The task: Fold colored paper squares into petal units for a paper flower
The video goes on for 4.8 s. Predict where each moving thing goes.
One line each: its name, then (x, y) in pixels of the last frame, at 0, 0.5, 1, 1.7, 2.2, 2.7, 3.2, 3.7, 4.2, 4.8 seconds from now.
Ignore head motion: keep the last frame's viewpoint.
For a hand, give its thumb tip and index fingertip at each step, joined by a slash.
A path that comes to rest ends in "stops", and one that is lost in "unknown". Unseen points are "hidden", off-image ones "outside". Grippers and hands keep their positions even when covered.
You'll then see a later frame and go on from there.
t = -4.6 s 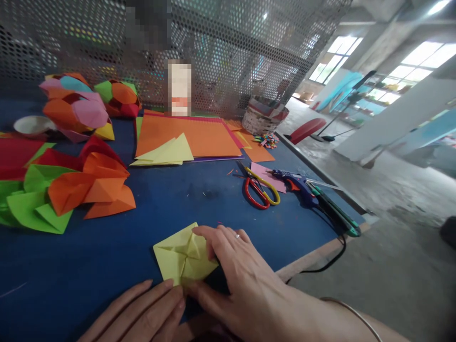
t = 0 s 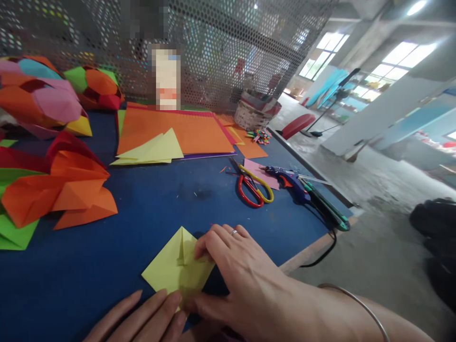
yellow folded paper square: (179, 269) (180, 267) (179, 271) (168, 287) (161, 258) (167, 229) (165, 235) (161, 225) (167, 220) (168, 230)
right hand: (189, 299)/(198, 267) (213, 264)/(216, 244) (210, 262)/(210, 244) (184, 248)/(178, 243) (165, 245)/(177, 233) (168, 246)/(173, 218) (175, 252)/(185, 235) (175, 279)/(160, 245) (175, 236)/(181, 236) (182, 246)/(170, 232)

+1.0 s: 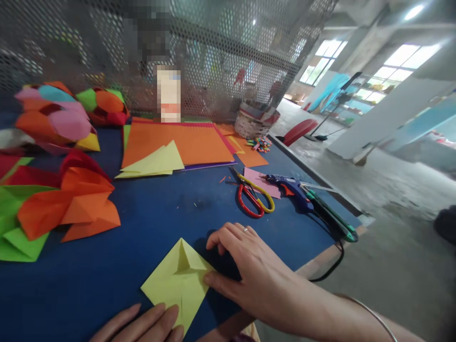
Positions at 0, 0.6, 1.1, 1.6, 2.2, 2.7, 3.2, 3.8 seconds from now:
yellow folded paper square: (178, 284) (166, 301) (159, 272) (166, 242) (163, 248) (160, 238) (166, 232) (166, 243)
right hand: (210, 275)/(209, 257) (182, 261)/(176, 256) (161, 260)/(176, 246) (164, 260)/(172, 231) (171, 267)/(183, 248) (169, 295)/(159, 257) (173, 249)/(180, 249) (177, 261)/(169, 245)

